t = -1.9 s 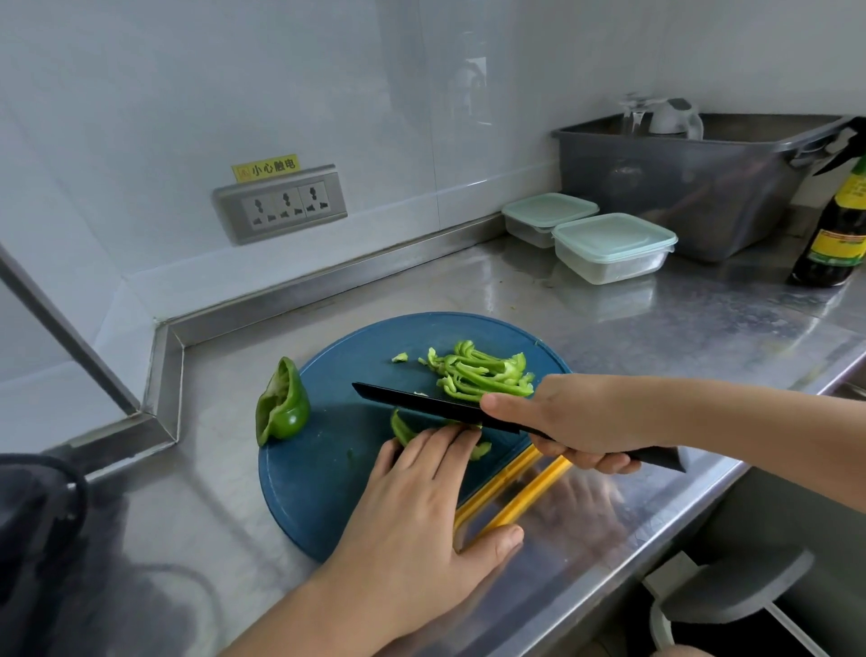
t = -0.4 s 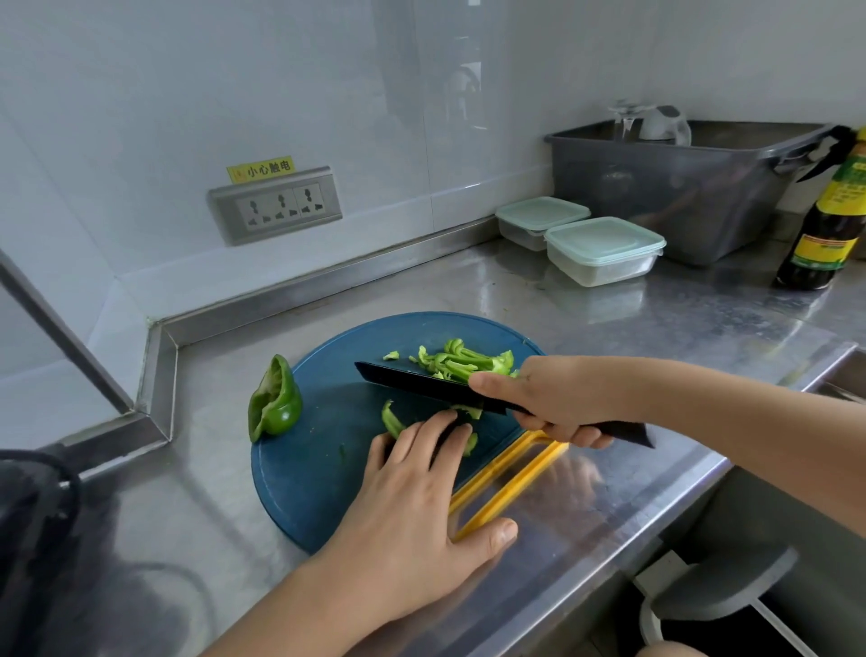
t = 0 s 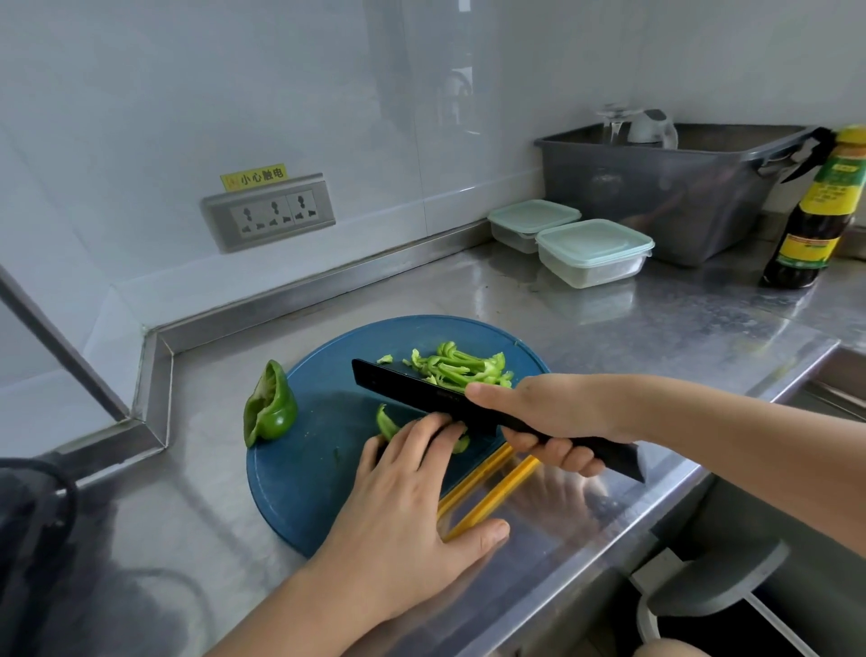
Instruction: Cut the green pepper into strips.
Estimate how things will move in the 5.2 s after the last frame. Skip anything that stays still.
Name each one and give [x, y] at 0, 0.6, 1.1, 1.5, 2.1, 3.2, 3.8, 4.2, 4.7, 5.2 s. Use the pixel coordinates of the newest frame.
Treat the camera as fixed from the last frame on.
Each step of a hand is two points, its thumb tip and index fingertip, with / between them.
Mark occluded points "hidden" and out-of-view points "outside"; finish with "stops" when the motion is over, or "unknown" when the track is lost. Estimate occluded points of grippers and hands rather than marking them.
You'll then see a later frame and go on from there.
black kitchen knife: [474, 410] [455, 415] [423, 409] [473, 388] [473, 414] [470, 428] [470, 440] [466, 440] stops
small green pepper piece: [414, 423] [410, 423] [407, 424] [412, 427] [432, 445] [429, 450] [411, 447] stops
left hand: [504, 519]/[468, 411] [503, 518]/[468, 413] [504, 520]/[471, 412] [502, 512]/[462, 402] [417, 469]/[424, 444] [416, 466]/[432, 453] [445, 528]/[449, 481] [443, 498]/[452, 420] [440, 512]/[452, 428] [444, 504]/[452, 422]
right hand: [457, 390]/[530, 437] [465, 410]/[548, 446] [452, 381]/[475, 416] [464, 365]/[533, 418] [462, 394]/[544, 438] [465, 405]/[546, 464] [464, 423]/[554, 469] [462, 420]/[553, 464] [458, 428]/[549, 473] [458, 427]/[549, 469]

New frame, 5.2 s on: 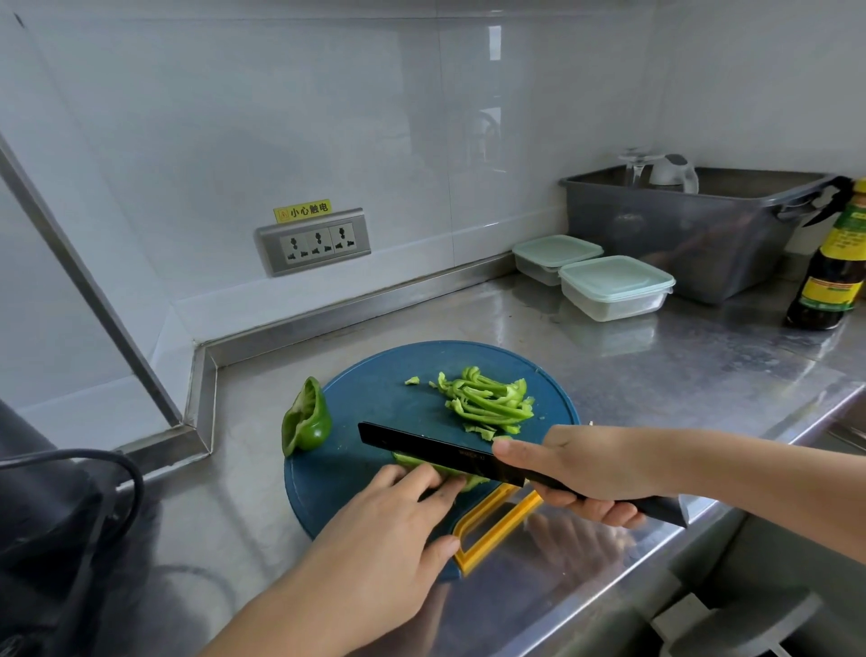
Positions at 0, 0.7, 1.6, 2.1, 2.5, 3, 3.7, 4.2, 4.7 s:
black kitchen knife: [490, 465] [489, 464] [487, 439] [476, 467] [481, 473] [472, 474] [448, 474] [412, 471] [404, 479]
small green pepper piece: [440, 469] [443, 470] [432, 471] [433, 470] [429, 471] [428, 475] [435, 479] [405, 478] [411, 474]
left hand: [470, 520]/[478, 444] [470, 530]/[485, 447] [456, 552]/[463, 493] [457, 546]/[465, 483] [460, 550]/[467, 493] [459, 552]/[473, 489] [459, 545]/[481, 459] [462, 545]/[480, 461] [461, 542]/[474, 469]
right hand: [484, 447]/[570, 492] [474, 441]/[556, 482] [470, 415]/[546, 466] [465, 443]/[547, 499] [467, 451]/[552, 505] [465, 458]/[552, 506] [451, 462]/[541, 509] [415, 460]/[504, 507] [436, 463]/[499, 506]

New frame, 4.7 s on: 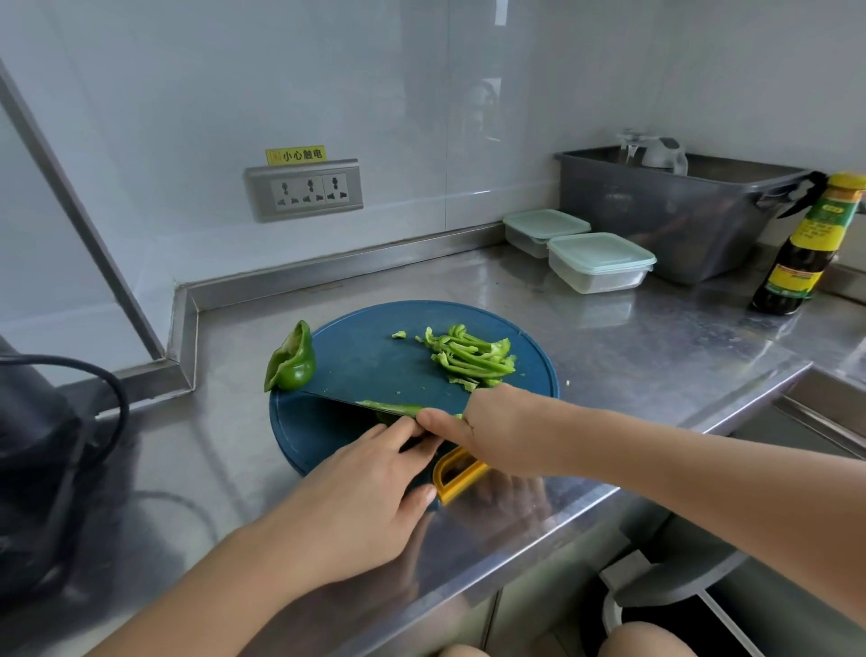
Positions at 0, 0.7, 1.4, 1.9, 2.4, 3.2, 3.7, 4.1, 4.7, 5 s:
black kitchen knife: [392, 416] [464, 371] [465, 396] [460, 410] [460, 411] [452, 411] [435, 414] [406, 409] [472, 401] [466, 409]
small green pepper piece: [399, 412] [414, 410] [418, 410] [413, 412] [414, 412] [414, 418] [410, 411] [406, 405] [415, 411] [413, 414]
left hand: [444, 474]/[459, 411] [442, 475]/[462, 402] [443, 479]/[449, 396] [452, 471]/[452, 395] [452, 465]/[449, 392] [451, 474]/[449, 398] [448, 482]/[449, 404] [447, 487]/[445, 415] [447, 480]/[450, 398] [441, 485]/[428, 444]
right hand: [423, 403]/[481, 445] [447, 345]/[505, 396] [453, 374]/[530, 423] [453, 397]/[535, 436] [457, 399]/[542, 442] [443, 400]/[525, 431] [448, 395]/[485, 459] [426, 406]/[481, 456] [458, 375]/[533, 427] [450, 385]/[525, 436]

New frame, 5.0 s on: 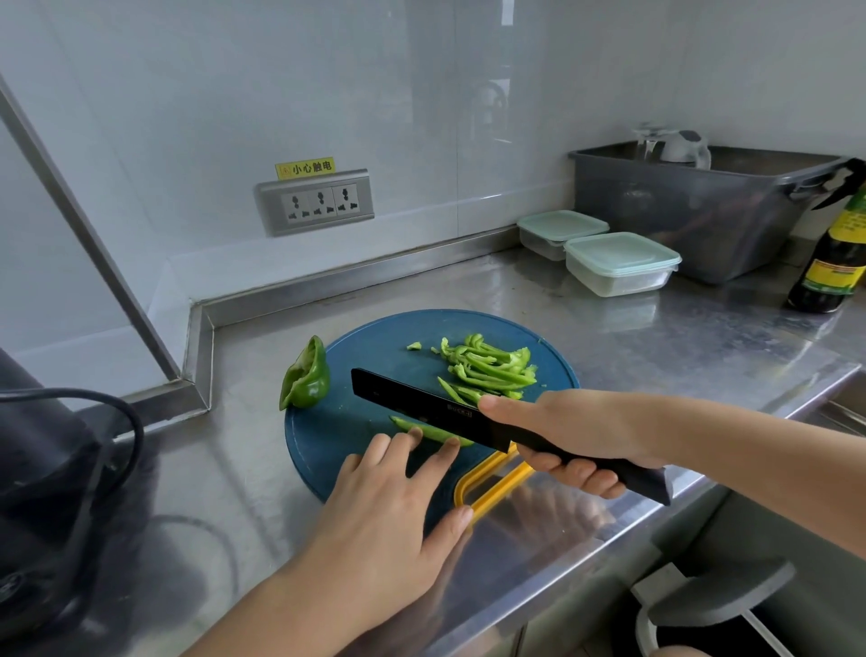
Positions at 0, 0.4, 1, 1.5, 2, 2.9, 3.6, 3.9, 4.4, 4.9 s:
black kitchen knife: [487, 429] [485, 435] [475, 433] [446, 434] [479, 429] [438, 413] [500, 357] [513, 331] [532, 385] [541, 367]
small green pepper piece: [432, 432] [429, 433] [414, 428] [422, 426] [433, 438] [418, 422] [440, 401] hidden hidden hidden
left hand: [463, 509]/[448, 463] [466, 501]/[452, 452] [476, 492]/[467, 413] [477, 513]/[468, 419] [429, 480]/[414, 432] [425, 510]/[429, 454] [463, 457]/[459, 392] [405, 374]/[411, 311] [529, 428]/[521, 357] [388, 326]/[396, 283]
right hand: [470, 404]/[552, 457] [470, 412]/[555, 464] [458, 417]/[547, 456] [457, 423]/[527, 470] [455, 403]/[541, 447] [462, 408]/[485, 444] [488, 324]/[545, 388] [521, 346]/[570, 361] [583, 380]/[583, 389] [580, 378]/[596, 387]

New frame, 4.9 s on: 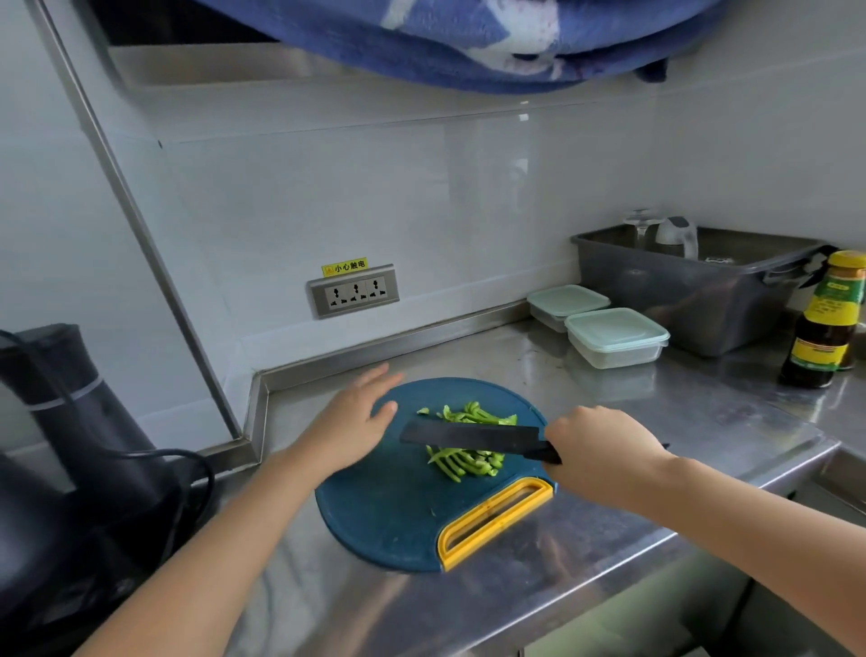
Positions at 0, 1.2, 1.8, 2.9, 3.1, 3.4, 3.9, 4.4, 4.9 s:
black kitchen knife: [514, 439] [434, 482] [438, 494] [398, 466] [400, 477] [407, 476] [427, 419] [434, 425] [421, 499]
hollow green pepper half: hidden [383, 493] [385, 497] [411, 533] [414, 541] [419, 541] [397, 500] [389, 502] [384, 503]
left hand: [396, 401]/[404, 366] [410, 531]/[369, 447] [415, 530]/[376, 472] [418, 563]/[421, 525] [417, 568]/[423, 534] [424, 570]/[425, 540] [421, 543]/[391, 478] [420, 538]/[388, 475] [422, 529]/[381, 483]
right hand: [545, 450]/[560, 457] [442, 494]/[479, 551] [446, 493]/[471, 562] [424, 524]/[461, 506] [428, 534]/[461, 518] [436, 508]/[462, 514] [427, 475]/[426, 461] [440, 456]/[456, 479] [439, 498]/[471, 566]

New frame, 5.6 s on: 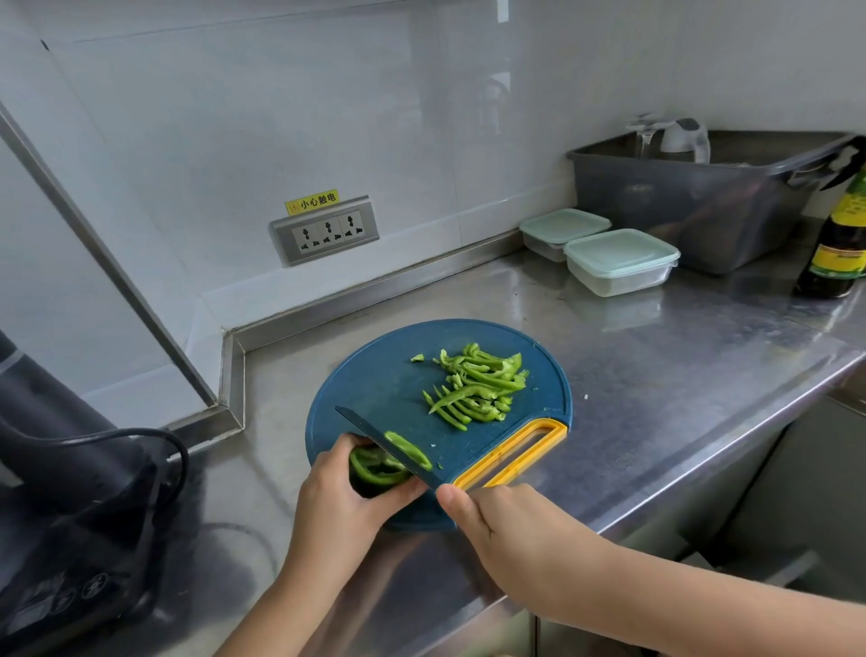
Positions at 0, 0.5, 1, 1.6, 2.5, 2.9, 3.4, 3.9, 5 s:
black kitchen knife: [419, 470] [413, 463] [396, 453] [381, 441] [406, 440] [410, 441] [409, 446] [404, 438] [416, 448]
hollow green pepper half: [384, 461] [385, 460] [377, 464] [370, 474] [383, 443] [385, 440] [378, 443] stops
left hand: [432, 486]/[385, 449] [428, 481]/[387, 460] [418, 484]/[380, 471] [415, 493]/[380, 475] [423, 467]/[378, 433] [422, 460]/[389, 437] [414, 463]/[390, 439] [420, 460]/[390, 446] [414, 469]/[375, 433]
right hand: [436, 480]/[482, 537] [427, 470]/[475, 526] [428, 472]/[425, 477] [428, 469]/[399, 423] [424, 446]/[478, 497] [420, 449]/[472, 503] [417, 464]/[468, 519] [442, 449]/[429, 434] [420, 452]/[461, 517]

